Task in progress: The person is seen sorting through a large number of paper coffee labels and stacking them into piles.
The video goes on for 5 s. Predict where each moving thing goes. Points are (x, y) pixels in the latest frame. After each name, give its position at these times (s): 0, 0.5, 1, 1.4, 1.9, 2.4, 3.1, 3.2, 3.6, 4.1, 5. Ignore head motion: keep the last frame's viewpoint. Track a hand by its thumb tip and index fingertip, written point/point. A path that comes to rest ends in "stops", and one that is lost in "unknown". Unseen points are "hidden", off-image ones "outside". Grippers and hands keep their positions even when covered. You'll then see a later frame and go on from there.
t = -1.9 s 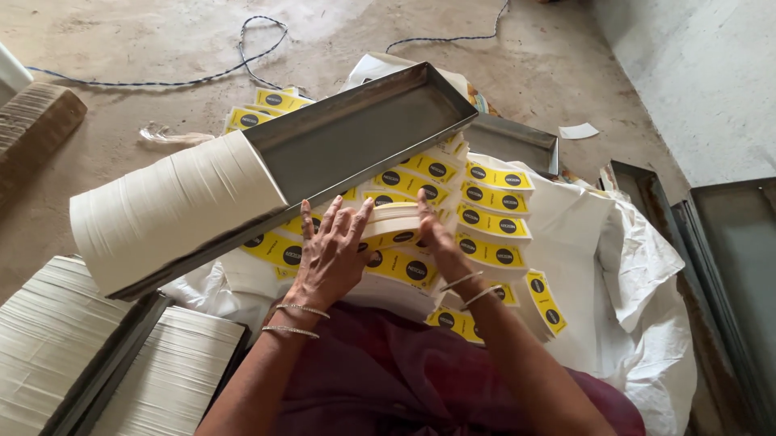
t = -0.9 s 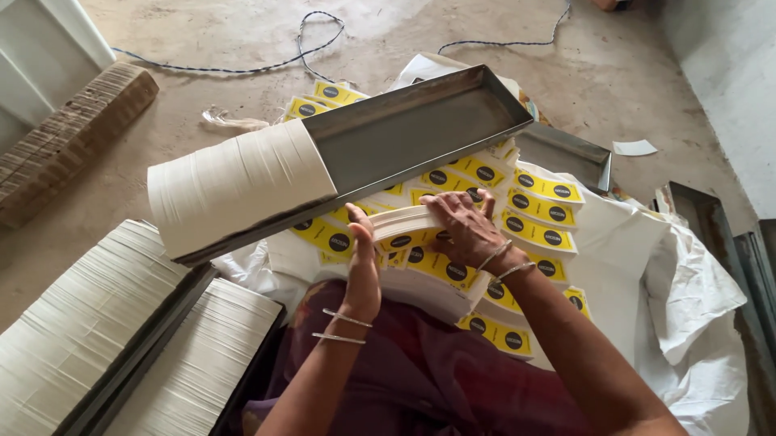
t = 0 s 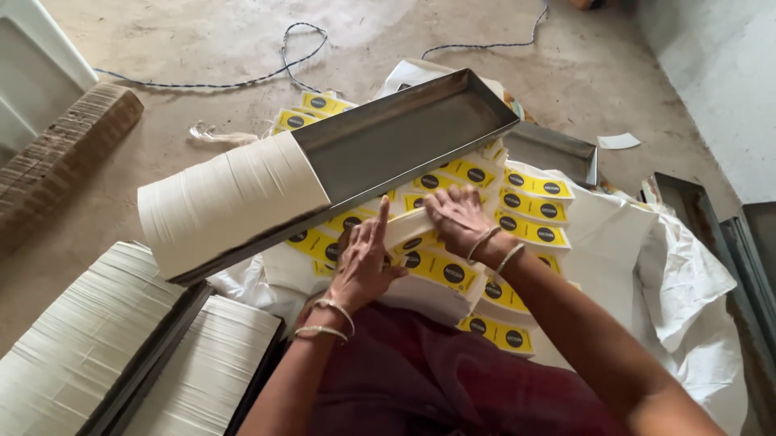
stack of yellow coffee labels: (409, 226) (417, 219) (401, 229) (403, 226) (400, 204) (406, 225) (353, 152) (343, 154) (322, 168) (317, 162) (321, 148)
left hand: (402, 267)/(372, 198) (426, 236)/(372, 163) (342, 228)/(345, 210) (403, 239)/(356, 186) (405, 232)/(360, 164) (399, 248)/(366, 175) (251, 230)/(221, 206) (243, 229)/(227, 209) (302, 204)/(311, 181) (330, 202)/(321, 178) (365, 177)/(358, 149)
right hand: (439, 238)/(425, 204) (420, 246)/(426, 207) (426, 253)/(419, 212) (430, 244)/(419, 208) (425, 212)/(420, 183) (440, 245)/(439, 216) (354, 162)/(370, 143) (338, 167)/(357, 147) (348, 152)/(349, 166) (344, 208)/(327, 166) (352, 173)/(344, 172)

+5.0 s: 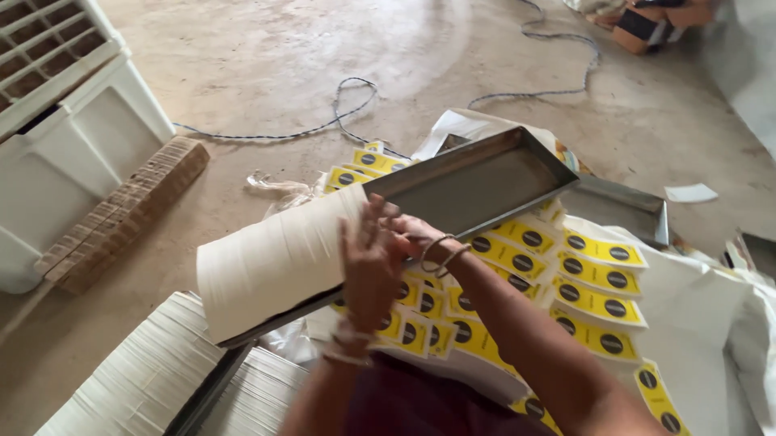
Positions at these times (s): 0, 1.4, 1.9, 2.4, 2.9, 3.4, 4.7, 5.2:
stack of yellow coffee labels: (656, 397) (629, 374) (569, 309) (440, 320) (425, 308) (441, 286) (448, 304) (450, 306)
left hand: (405, 242)/(398, 214) (645, 386)/(611, 377) (527, 329)/(530, 287) (435, 343)/(412, 262) (338, 314)/(342, 275) (386, 314)/(352, 261) (425, 331)/(413, 268) (430, 334)/(413, 269)
right hand: (390, 228)/(382, 227) (622, 385)/(614, 383) (578, 346)/(659, 280) (462, 355)/(453, 276) (449, 334)/(436, 280) (471, 289)/(453, 258) (478, 303)/(485, 247) (488, 313)/(497, 266)

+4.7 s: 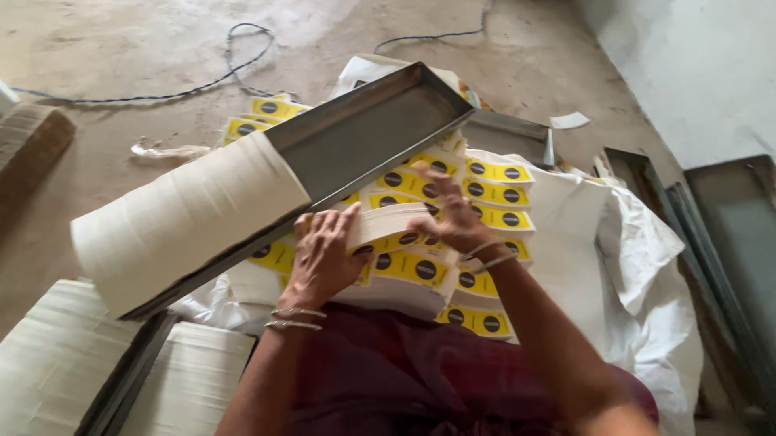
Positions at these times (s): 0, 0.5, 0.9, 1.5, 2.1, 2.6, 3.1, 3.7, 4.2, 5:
stack of yellow coffee labels: (388, 226) (388, 229) (385, 229) (384, 231) (356, 244) (361, 226) (367, 233) (352, 149) (297, 153) (307, 158)
left hand: (370, 260)/(352, 202) (375, 262)/(353, 203) (372, 262)/(353, 206) (368, 261)/(352, 206) (286, 260)/(298, 233) (375, 252)/(333, 194) (363, 257)/(313, 193) (282, 209)/(219, 170) (231, 203)/(226, 178) (293, 171)/(283, 153)
right hand: (416, 228)/(418, 177) (425, 235)/(431, 195) (457, 204)/(443, 194) (395, 251)/(405, 178) (383, 270)/(380, 217) (374, 232)/(357, 198) (399, 254)/(387, 213) (359, 180)/(375, 144) (292, 125)/(314, 140) (335, 197)/(313, 169)

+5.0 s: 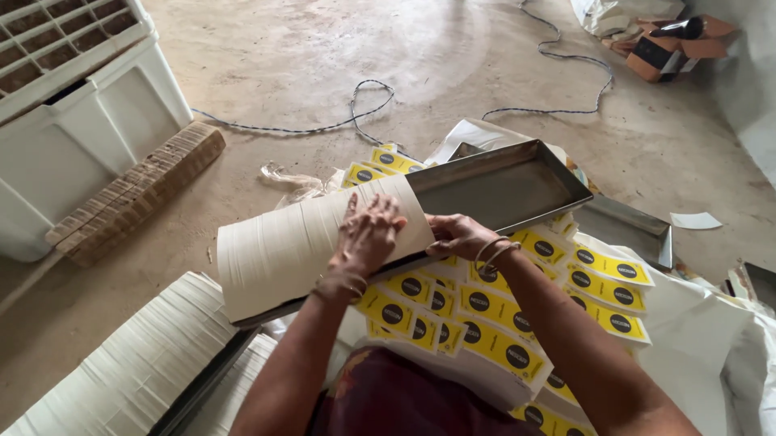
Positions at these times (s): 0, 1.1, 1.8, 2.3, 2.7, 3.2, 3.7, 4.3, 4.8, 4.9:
thin bunch of yellow coffee labels: (604, 317) (604, 317) (594, 349) (602, 355) (600, 355) (610, 363) (649, 385) (668, 411) outside outside
left hand: (398, 223)/(392, 204) (624, 402)/(634, 398) (627, 333)/(658, 320) (618, 339)/(651, 326) (609, 349)/(647, 330) (615, 341)/(636, 333) (601, 342)/(630, 336) (602, 356)/(640, 333) (610, 334)/(641, 310) (618, 316)/(643, 304)
right hand: (431, 253)/(415, 223) (620, 374)/(621, 372) (599, 340)/(591, 341) (592, 354)/(613, 357) (588, 357)/(599, 358) (595, 354)/(619, 347) (603, 395)/(609, 388) (666, 430)/outside (628, 354)/(641, 364) (627, 343)/(647, 356)

